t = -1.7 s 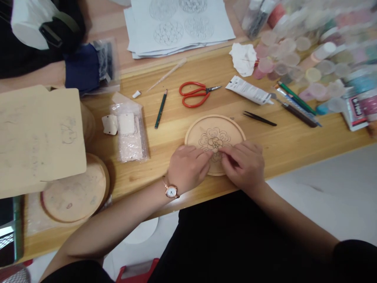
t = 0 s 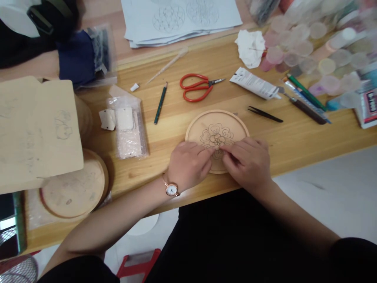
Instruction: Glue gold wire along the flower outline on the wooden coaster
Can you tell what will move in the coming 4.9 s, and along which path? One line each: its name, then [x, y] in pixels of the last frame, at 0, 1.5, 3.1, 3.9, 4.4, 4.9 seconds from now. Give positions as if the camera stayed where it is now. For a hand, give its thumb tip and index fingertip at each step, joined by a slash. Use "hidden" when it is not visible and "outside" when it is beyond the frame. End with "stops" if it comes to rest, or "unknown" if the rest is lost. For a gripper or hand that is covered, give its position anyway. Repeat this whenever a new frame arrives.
left hand: [209, 153]/[213, 152] [209, 154]/[213, 152] [213, 155]/[215, 153] [212, 155]/[214, 152] [208, 151]/[214, 140] [203, 148]/[198, 136]

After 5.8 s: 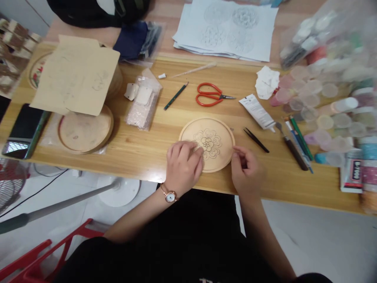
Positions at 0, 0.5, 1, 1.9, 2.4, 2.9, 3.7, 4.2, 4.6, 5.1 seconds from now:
white B-7000 glue tube: [257, 112] [257, 112] [257, 112] [257, 112] [257, 112] [257, 112] [257, 112] [260, 105] [279, 96] [273, 98]
left hand: [201, 156]/[205, 150] [201, 158]/[202, 146] [187, 148]/[184, 132] [209, 115]/[202, 116] [202, 109]/[207, 108] [206, 113]/[209, 109] [207, 106]/[205, 100] [205, 116]/[206, 115] [206, 123]/[205, 125] [220, 119]/[219, 124]
right hand: [235, 154]/[232, 148] [237, 155]/[234, 148] [227, 108]/[223, 110] [265, 97]/[256, 94] [256, 118]/[257, 104] [251, 115]/[256, 101] [244, 109]/[245, 98] [255, 115]/[259, 102] [251, 105]/[261, 91] [260, 96]/[254, 90]

